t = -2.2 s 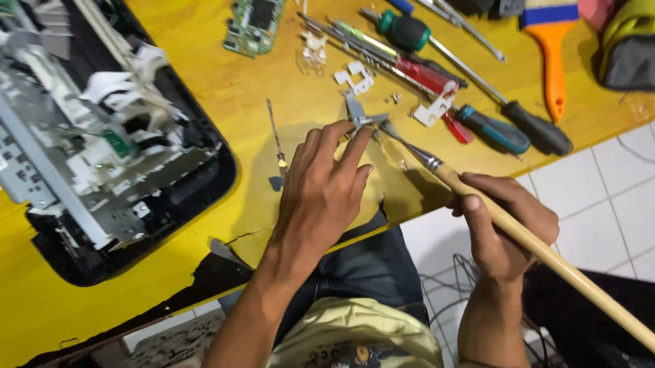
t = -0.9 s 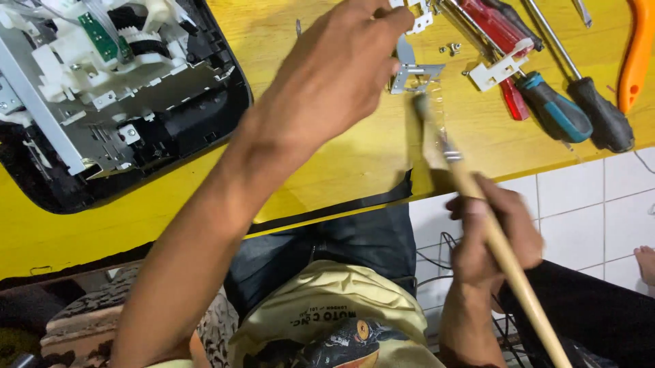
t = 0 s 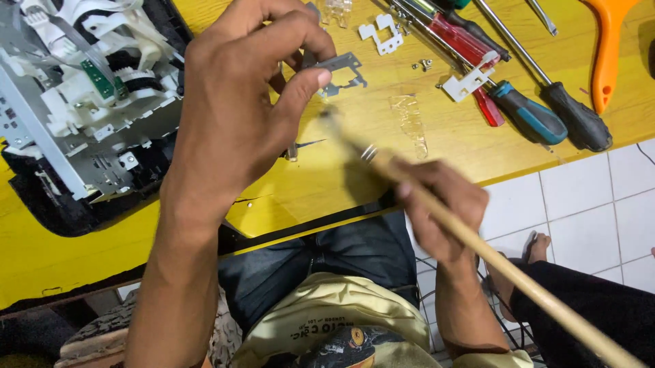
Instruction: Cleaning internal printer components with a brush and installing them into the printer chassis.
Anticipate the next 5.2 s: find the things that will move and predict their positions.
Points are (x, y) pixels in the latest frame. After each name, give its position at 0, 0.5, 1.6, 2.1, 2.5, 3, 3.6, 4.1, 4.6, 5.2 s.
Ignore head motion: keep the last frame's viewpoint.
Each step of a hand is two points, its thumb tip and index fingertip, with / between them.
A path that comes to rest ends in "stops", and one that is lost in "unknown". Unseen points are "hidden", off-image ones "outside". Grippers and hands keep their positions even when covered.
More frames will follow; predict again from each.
long wooden-handled brush: (481, 245) (481, 254) (586, 260) outside outside (609, 213) (625, 257) outside outside outside
grey metal bracket: (336, 72) (316, 85) (397, 79) (379, 75) stops
long white plastic bracket: (469, 81) (469, 81) (469, 81) (475, 79) (455, 59) (439, 49) (439, 48) (425, 55) stops
small red screwdriver: (485, 104) (485, 104) (485, 104) (485, 104) (485, 104) (485, 104) (485, 104) (493, 121) hidden hidden
left hand: (321, 71)/(324, 63) (312, 90)/(309, 76) (378, 78)/(389, 62) (452, 94)/(453, 48) (428, 85)/(434, 50) (421, 80)/(418, 40) (417, 77)/(418, 37) (465, 79)/(498, 66) (467, 79)/(472, 69) (454, 113)/(431, 102)
right hand: (401, 186)/(398, 175) (401, 224)/(396, 207) (593, 237)/(572, 241) outside outside (542, 127)/(518, 127) (575, 179)/(559, 202) outside outside/(645, 89) outside/(650, 96)

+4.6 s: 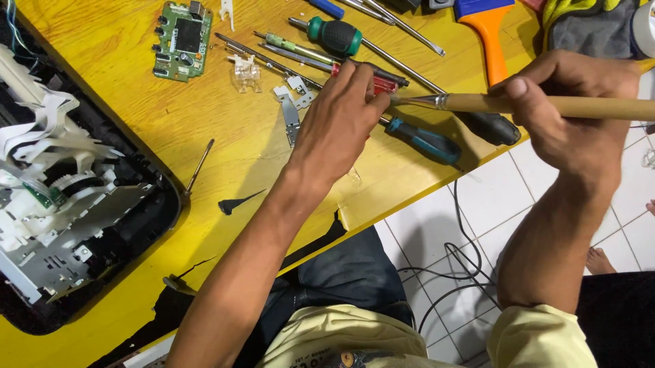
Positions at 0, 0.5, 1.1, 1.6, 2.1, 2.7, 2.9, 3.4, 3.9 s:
long wooden-handled brush: (548, 106) (548, 114) (568, 128) (620, 138) (447, 163) (426, 235) (328, 250) (306, 327) (343, 301)
small red screwdriver: hidden hidden (354, 118) (378, 140) (386, 138) (394, 135) stops
left hand: (372, 107)/(372, 99) (371, 137)/(350, 133) (349, 150)/(348, 149) (376, 164)/(369, 150) (403, 163)/(381, 136) (224, 227)/(214, 220) (186, 248)/(174, 245) (104, 361)/(104, 347) (155, 270)/(142, 264)
right hand: (504, 73)/(507, 89) (520, 78)/(515, 93) (513, 99)/(517, 125) (654, 135)/(617, 117) (403, 156)/(418, 133) (414, 236)/(411, 182) (297, 221)/(297, 198) (274, 315)/(273, 323) (286, 273)/(288, 290)

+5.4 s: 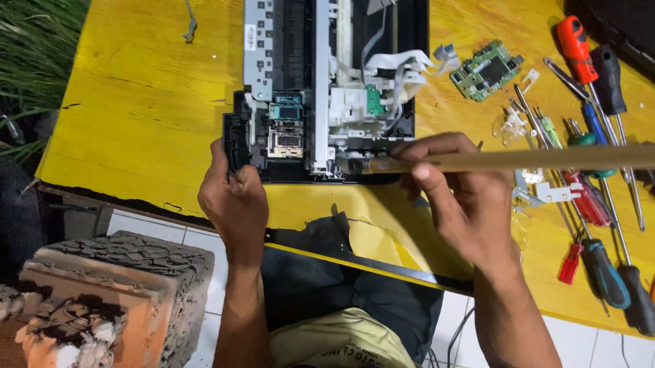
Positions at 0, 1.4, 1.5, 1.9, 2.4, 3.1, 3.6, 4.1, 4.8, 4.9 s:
long wooden-handled brush: (507, 159) (478, 243) (486, 251) (495, 249) (555, 184) (559, 106) (566, 174) (538, 192) (501, 222) (496, 207)
left hand: (238, 175)/(223, 138) (315, 161)/(321, 122) (312, 127)/(315, 128) (305, 148)/(316, 120) (301, 151)/(314, 121) (286, 146)/(309, 132) (316, 146)/(315, 127) (298, 175)/(278, 145) (304, 175)/(280, 174) (306, 181)/(289, 164)
right hand: (416, 166)/(406, 160) (366, 211)/(366, 204) (384, 206)/(384, 206) (401, 216)/(396, 215) (545, 157)/(518, 162) (555, 87)/(534, 83) (538, 144)/(511, 135) (573, 179)/(527, 171) (457, 194)/(445, 188) (394, 173)/(393, 183)

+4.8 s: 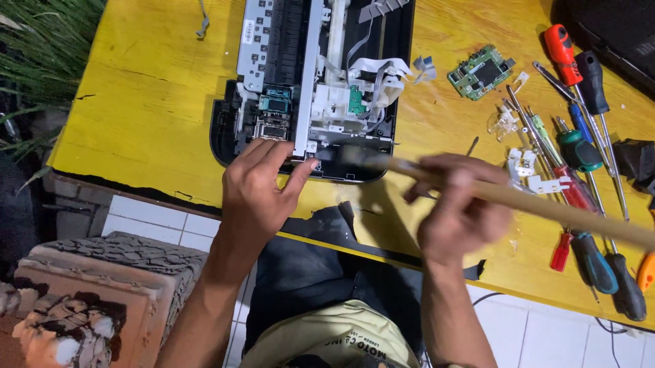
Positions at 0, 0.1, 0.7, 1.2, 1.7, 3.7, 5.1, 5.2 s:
long wooden-handled brush: (501, 196) (496, 185) (555, 185) (544, 154) (458, 156) (434, 62) (444, 104) (444, 104)
open printer chassis: (319, 59) (319, 59) (319, 59) (319, 59) (319, 59) (333, 31) (285, 96) (284, 89)
left hand: (316, 162)/(294, 161) (317, 169)/(301, 153) (313, 163)/(293, 170) (311, 175)/(295, 168) (303, 171)/(293, 164) (316, 149)/(286, 97) (181, 178)/(190, 128) (173, 173)/(183, 121)
right hand: (462, 171)/(450, 170) (403, 156)/(401, 167) (631, 175)/(572, 173) (525, 157)/(511, 169) (449, 167)/(465, 140) outside (361, 9)/outside (342, 24)/(324, 5)

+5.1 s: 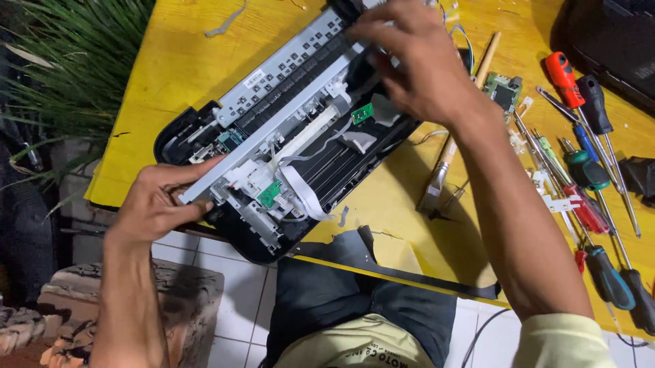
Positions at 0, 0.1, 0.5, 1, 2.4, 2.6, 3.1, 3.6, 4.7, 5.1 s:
open printer chassis: (307, 128) (306, 121) (314, 123) (315, 119) (321, 118) (316, 117) (317, 120) (323, 130) (324, 122) (325, 122)
white flat ribbon cable: (303, 192) (303, 192) (303, 192) (303, 192) (303, 192) (275, 191) (251, 159) (330, 83) (338, 177) (334, 166)
left hand: (211, 206)/(220, 160) (205, 202)/(213, 154) (192, 184)/(209, 134) (253, 130)/(265, 100) (194, 219)/(238, 207) (257, 171)/(256, 181) (233, 150)/(252, 140) (312, 104)/(297, 118) (246, 142)/(246, 136) (256, 151)/(241, 144)
right hand: (378, 51)/(350, 31) (360, 64)/(343, 48) (351, 85)/(353, 59) (351, 88)/(351, 60) (350, 81)/(351, 62) (350, 79)/(348, 57) (354, 74)/(348, 56) (366, 64)/(351, 41) (350, 175)/(291, 173) (353, 171)/(300, 161)

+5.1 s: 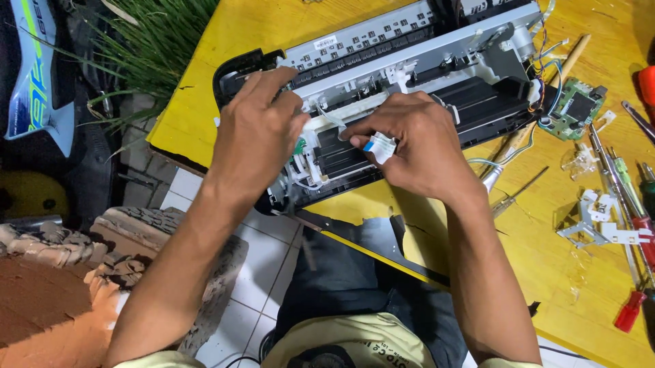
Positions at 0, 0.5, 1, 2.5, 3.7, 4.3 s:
open printer chassis: (379, 102) (378, 103) (378, 103) (370, 106) (372, 107) (367, 110)
white flat ribbon cable: (380, 147) (379, 143) (374, 140) (330, 160) (286, 155) (287, 161)
left hand: (305, 120)/(293, 110) (308, 113)/(298, 107) (295, 103)/(313, 84) (280, 117)/(314, 127) (289, 102)/(301, 114) (302, 105)/(312, 80)
right hand: (398, 155)/(347, 136) (380, 147)/(349, 136) (361, 140)/(347, 134) (482, 119)/(438, 120) (389, 76)/(394, 56) (374, 99)/(399, 84)

